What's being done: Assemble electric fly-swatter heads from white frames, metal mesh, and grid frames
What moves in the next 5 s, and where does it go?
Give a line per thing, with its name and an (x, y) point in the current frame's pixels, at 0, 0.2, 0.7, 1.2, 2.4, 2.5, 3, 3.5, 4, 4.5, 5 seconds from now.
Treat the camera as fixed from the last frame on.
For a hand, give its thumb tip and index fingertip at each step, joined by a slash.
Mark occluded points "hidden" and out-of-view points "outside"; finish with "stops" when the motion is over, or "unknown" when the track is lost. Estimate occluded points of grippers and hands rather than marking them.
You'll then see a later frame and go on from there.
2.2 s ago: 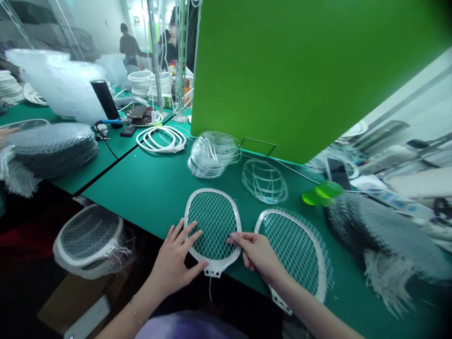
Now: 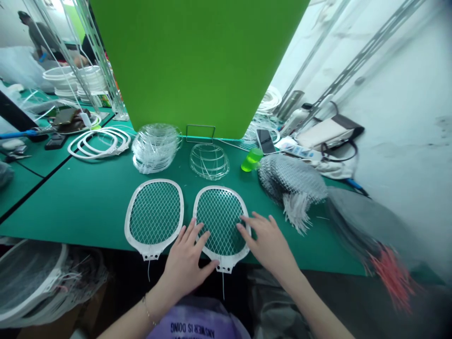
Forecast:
clear plastic grid frame: hidden hidden (155, 148) (147, 143) (159, 214) stops
clear plastic grid frame: (210, 161) (210, 161) (208, 160) (234, 222) (244, 220) stops
left hand: (216, 261)/(212, 236) (217, 251)/(209, 213) (152, 157)/(157, 153) (138, 145)/(147, 142) (160, 198)/(158, 188) (160, 198)/(159, 188) (161, 201)/(160, 189) (162, 202)/(161, 187) stops
right hand: (242, 225)/(243, 220) (234, 193)/(233, 186) (228, 171)/(218, 167) (245, 245)/(235, 228) (164, 181)/(162, 181) (163, 181)/(161, 182) (165, 182)/(165, 185) (164, 181)/(164, 183) (163, 182)/(164, 185) (164, 182)/(164, 185) (158, 183)/(158, 184)

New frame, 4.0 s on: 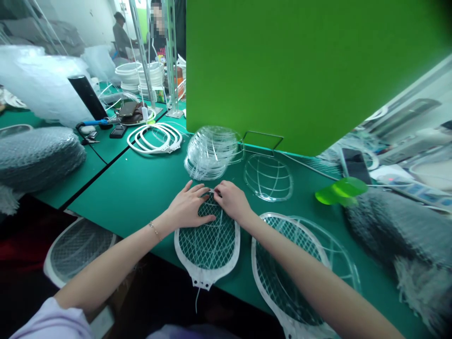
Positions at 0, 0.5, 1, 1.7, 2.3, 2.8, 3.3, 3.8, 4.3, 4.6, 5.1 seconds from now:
left hand: (216, 219)/(213, 199) (217, 220)/(215, 199) (216, 222)/(212, 199) (211, 237)/(214, 210) (199, 264)/(212, 217) (195, 267)/(216, 215) (194, 268)/(215, 217) stops
right hand: (215, 192)/(215, 195) (215, 192)/(213, 195) (209, 192)/(207, 193) (218, 262)/(214, 244) (215, 274)/(215, 277) (212, 272)/(216, 276) (210, 270)/(217, 278) (211, 269)/(217, 277) stops

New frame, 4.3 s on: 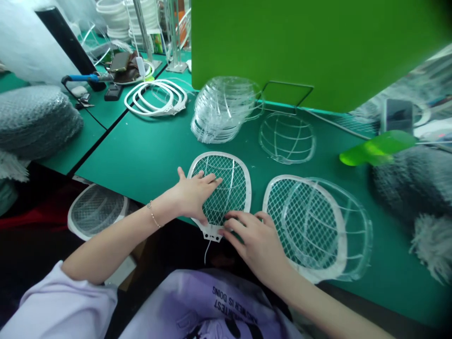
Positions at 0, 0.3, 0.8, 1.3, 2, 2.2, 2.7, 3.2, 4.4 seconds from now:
clear plastic grid frame: (327, 229) (327, 229) (327, 229) (327, 229) (327, 229) (327, 229) (325, 231) (306, 228) (304, 226)
left hand: (206, 225)/(228, 182) (206, 224)/(225, 181) (206, 225)/(226, 181) (207, 225)/(224, 180) (208, 225)/(224, 185) (203, 223)/(222, 179) (316, 197)/(318, 178) (311, 198)/(307, 186) (316, 205)/(313, 190)
right hand: (225, 223)/(227, 230) (225, 223)/(227, 229) (222, 223)/(227, 229) (216, 225)/(220, 222) (212, 225)/(216, 220) (233, 211)/(238, 200) (351, 185)/(340, 186) (316, 180)/(307, 178) (311, 181)/(312, 183)

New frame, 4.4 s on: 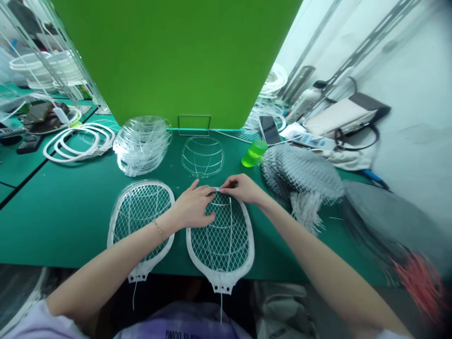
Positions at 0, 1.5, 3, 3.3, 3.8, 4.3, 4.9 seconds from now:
left hand: (217, 213)/(219, 199) (214, 217)/(216, 202) (218, 217)/(217, 203) (220, 214)/(220, 197) (214, 260)/(221, 219) (211, 272)/(222, 217) (193, 248)/(201, 213)
right hand: (219, 191)/(221, 192) (220, 193)/(223, 193) (219, 192)/(221, 189) (221, 193)/(222, 182) (226, 280)/(226, 277) (224, 278)/(230, 281) (362, 233)/(395, 232)

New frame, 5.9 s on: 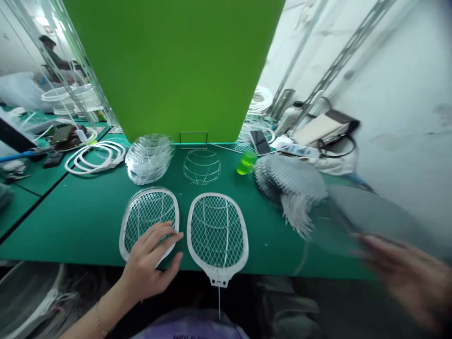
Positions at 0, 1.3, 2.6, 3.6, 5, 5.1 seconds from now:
fine metal mesh with red wire: (332, 221) (217, 232) stops
left hand: (173, 247)/(183, 235) (197, 260)/(202, 225) (220, 262)/(227, 234) (218, 279)/(229, 237) stops
right hand: (349, 241)/(346, 242) (229, 240)/(234, 241) (248, 278)/(235, 263) (220, 301)/(214, 300) (225, 303)/(218, 294) (227, 302)/(216, 295)

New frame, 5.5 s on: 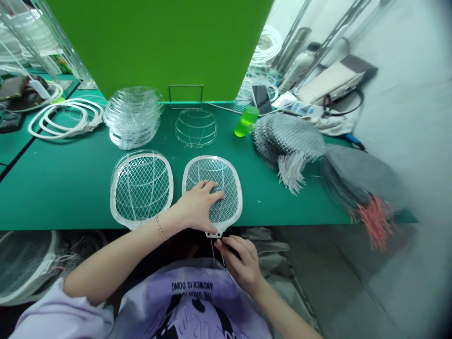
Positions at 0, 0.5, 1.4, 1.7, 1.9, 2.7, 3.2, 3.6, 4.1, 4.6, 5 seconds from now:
white swatter frame: (142, 189) (142, 189) (142, 189) (142, 189) (142, 189) (144, 191) (144, 192) (145, 192) (143, 205) (149, 204) (149, 205)
coarse metal mesh with white wire: (142, 188) (142, 188) (142, 188) (142, 188) (142, 188) (144, 190) (144, 191) (145, 191) (142, 203) (149, 202) (149, 203)
clear plastic grid frame: (141, 186) (141, 186) (141, 186) (141, 186) (141, 186) (145, 189) (144, 191) (145, 191) (143, 203) (149, 202) (149, 203)
left hand: (214, 231)/(224, 198) (215, 235)/(224, 198) (216, 223)/(222, 188) (177, 211)/(193, 182) (119, 227)/(146, 203) (148, 221)/(162, 208) (149, 227)/(161, 208) (147, 228)/(162, 208) (143, 238)/(157, 216) (147, 195)/(141, 173) (157, 192)/(148, 168)
right hand: (222, 246)/(216, 244) (221, 250)/(209, 246) (223, 239)/(214, 236) (239, 252)/(226, 239) (217, 254)/(203, 244) (157, 239)/(145, 236) (155, 245)/(148, 243) (150, 246)/(152, 249) (158, 222)/(151, 216) (163, 177)/(158, 166) (162, 172)/(160, 169)

